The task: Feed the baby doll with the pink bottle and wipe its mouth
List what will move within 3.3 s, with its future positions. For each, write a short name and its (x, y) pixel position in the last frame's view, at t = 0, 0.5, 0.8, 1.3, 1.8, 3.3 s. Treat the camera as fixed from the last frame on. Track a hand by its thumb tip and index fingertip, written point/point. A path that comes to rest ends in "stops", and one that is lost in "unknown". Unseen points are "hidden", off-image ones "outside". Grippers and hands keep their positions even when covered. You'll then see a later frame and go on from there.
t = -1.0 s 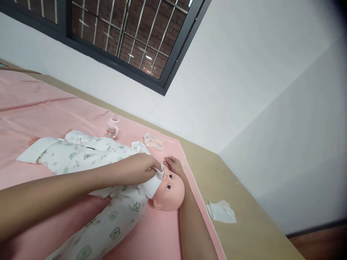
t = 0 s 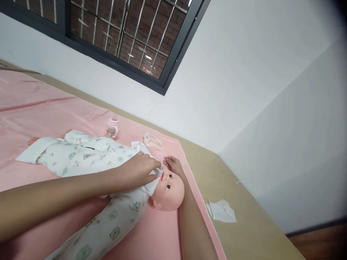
white tissue: (153, 183) (153, 179) (155, 177) (156, 176) (158, 179) (168, 149)
left hand: (153, 172)/(156, 173) (153, 169)/(158, 171) (154, 169)/(160, 170) (154, 167)/(162, 169) (157, 172)/(162, 176) (136, 121)/(133, 119)
right hand: (166, 158)/(165, 158) (166, 159)/(165, 158) (166, 159)/(165, 159) (165, 159)/(165, 159) (165, 159)/(165, 159) (177, 146)/(174, 142)

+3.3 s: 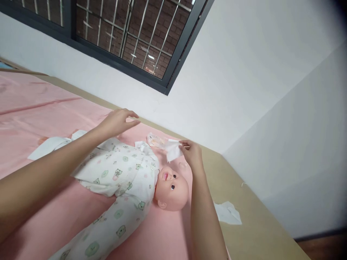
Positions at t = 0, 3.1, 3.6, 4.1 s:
white tissue: (172, 149) (156, 139) stops
left hand: (141, 121)/(138, 120) (119, 132)/(120, 121) (118, 132)/(120, 124) (122, 126)/(123, 117)
right hand: (181, 146)/(178, 143) (180, 162)/(185, 159) (180, 164)/(186, 158) unknown

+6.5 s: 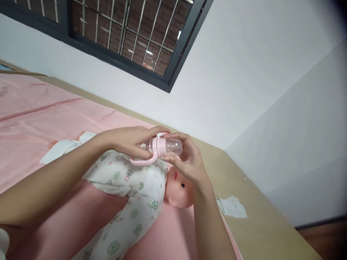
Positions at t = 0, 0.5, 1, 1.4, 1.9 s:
right hand: (163, 159)/(170, 138) (157, 157)/(168, 135) stops

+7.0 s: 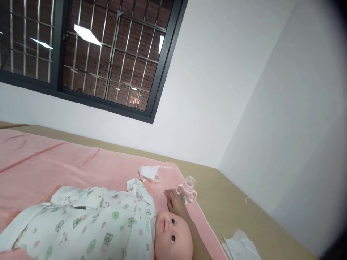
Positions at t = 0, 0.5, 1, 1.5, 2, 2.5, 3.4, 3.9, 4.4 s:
pink baby bottle with handles: (187, 194) (185, 192) (183, 193) (169, 178) (148, 185) (146, 186) (116, 167) (114, 168) (112, 172)
clear bottle cap: (190, 182) (191, 182) (188, 183) (183, 177) (162, 184) (162, 186) (182, 196) (182, 202) (183, 199)
right hand: (171, 200)/(164, 192) (185, 192)/(179, 187) (184, 185)/(189, 175) (179, 175)/(186, 171) (153, 190)/(160, 174) (153, 192)/(158, 176) (179, 198)/(183, 187) (184, 192)/(188, 190) (185, 192)/(187, 191)

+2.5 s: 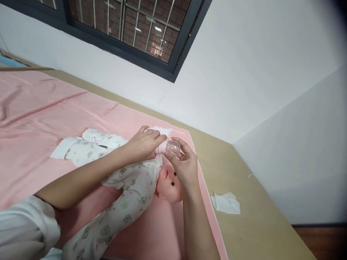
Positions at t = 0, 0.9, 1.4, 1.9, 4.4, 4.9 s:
baby doll in printed pajamas: (125, 173) (125, 173) (125, 173) (125, 173) (119, 169) (116, 164)
pink baby bottle with handles: (158, 144) (132, 123) (130, 123) (129, 127) stops
clear bottle cap: (173, 147) (189, 159) stops
left hand: (154, 149)/(163, 141) (134, 130)/(134, 118) (127, 128)/(129, 117) (126, 131)/(125, 123) (193, 169)/(187, 179) (196, 170)/(184, 178)
right hand: (164, 151)/(171, 139) (187, 160)/(192, 153) (193, 157)/(197, 155) (194, 157)/(196, 156) (167, 165)/(173, 167) unknown

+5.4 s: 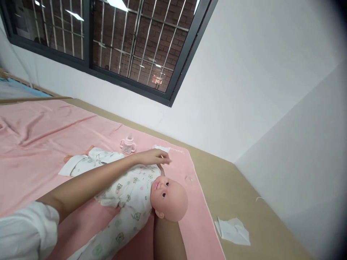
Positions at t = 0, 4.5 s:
pink baby bottle with handles: (128, 146) (141, 179)
left hand: (177, 164)/(173, 168) (133, 182)/(148, 171)

